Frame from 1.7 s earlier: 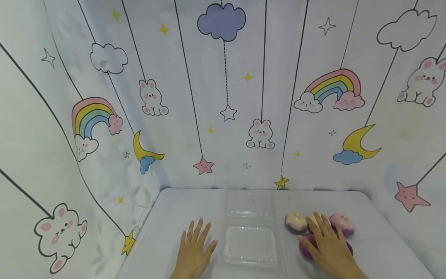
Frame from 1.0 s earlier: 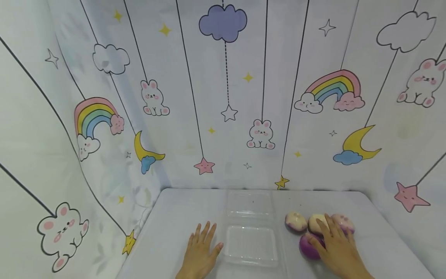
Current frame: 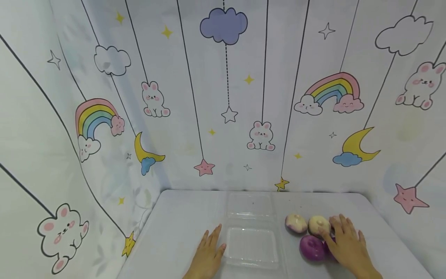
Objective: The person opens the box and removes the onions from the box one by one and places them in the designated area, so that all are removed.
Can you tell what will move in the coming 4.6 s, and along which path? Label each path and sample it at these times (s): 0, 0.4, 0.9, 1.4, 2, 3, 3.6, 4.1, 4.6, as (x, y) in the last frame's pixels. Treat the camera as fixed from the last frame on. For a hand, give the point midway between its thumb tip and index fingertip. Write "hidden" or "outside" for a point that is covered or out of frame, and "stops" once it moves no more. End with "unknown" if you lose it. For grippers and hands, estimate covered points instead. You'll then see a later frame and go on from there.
purple onion with pale pink end: (336, 224) (336, 224) (336, 224) (338, 223) (339, 223) (343, 219) (343, 212) (339, 206) (333, 205)
right hand: (329, 224) (333, 221) (340, 221) (339, 219) (338, 221) (347, 217) (347, 210) (342, 205) (337, 203)

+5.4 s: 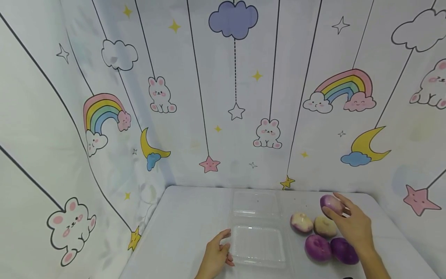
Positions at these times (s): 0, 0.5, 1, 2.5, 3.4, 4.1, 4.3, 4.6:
purple onion with pale pink end: (332, 205) (324, 206) (315, 207) (288, 203) (277, 217) (271, 223) (271, 224) (270, 227)
right hand: (333, 201) (324, 201) (317, 202) (290, 198) (277, 214) (270, 222) (270, 224) (269, 227)

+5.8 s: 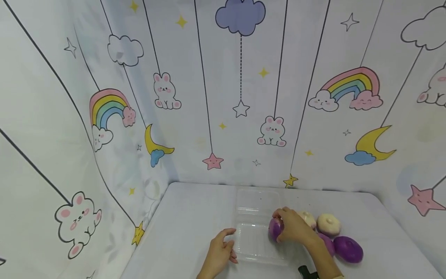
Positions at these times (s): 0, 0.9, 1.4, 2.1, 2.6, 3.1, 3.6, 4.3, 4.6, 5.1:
right hand: (278, 231) (278, 230) (278, 232) (278, 230) (277, 230) (280, 219) (293, 207) (309, 208) (317, 209) (324, 215)

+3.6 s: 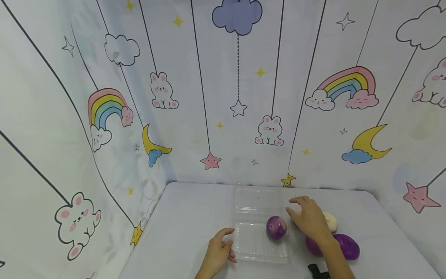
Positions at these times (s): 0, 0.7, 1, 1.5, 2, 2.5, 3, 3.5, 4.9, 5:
purple onion with cream end: (330, 222) (330, 222) (330, 222) (330, 222) (324, 220) (325, 220) (325, 217) (326, 215) (310, 205) (309, 205)
right hand: (290, 206) (306, 206) (314, 208) (321, 213) (321, 217) (323, 216) (326, 214) (327, 211) (311, 202) (310, 202)

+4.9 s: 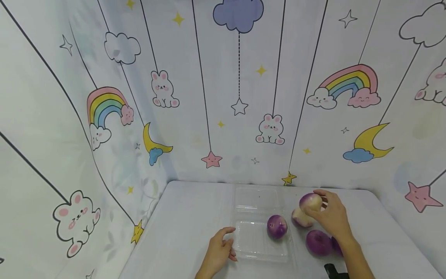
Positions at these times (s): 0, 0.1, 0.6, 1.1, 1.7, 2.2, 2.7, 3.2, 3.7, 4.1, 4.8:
purple onion with cream end: (311, 204) (309, 204) (304, 203) (301, 203) (295, 203) (290, 205) (285, 206) (279, 209) (273, 213) (271, 215) (267, 220)
right hand: (311, 201) (311, 201) (305, 201) (301, 201) (297, 202) (292, 205) (287, 206) (281, 210) (276, 214) (273, 216) (269, 221)

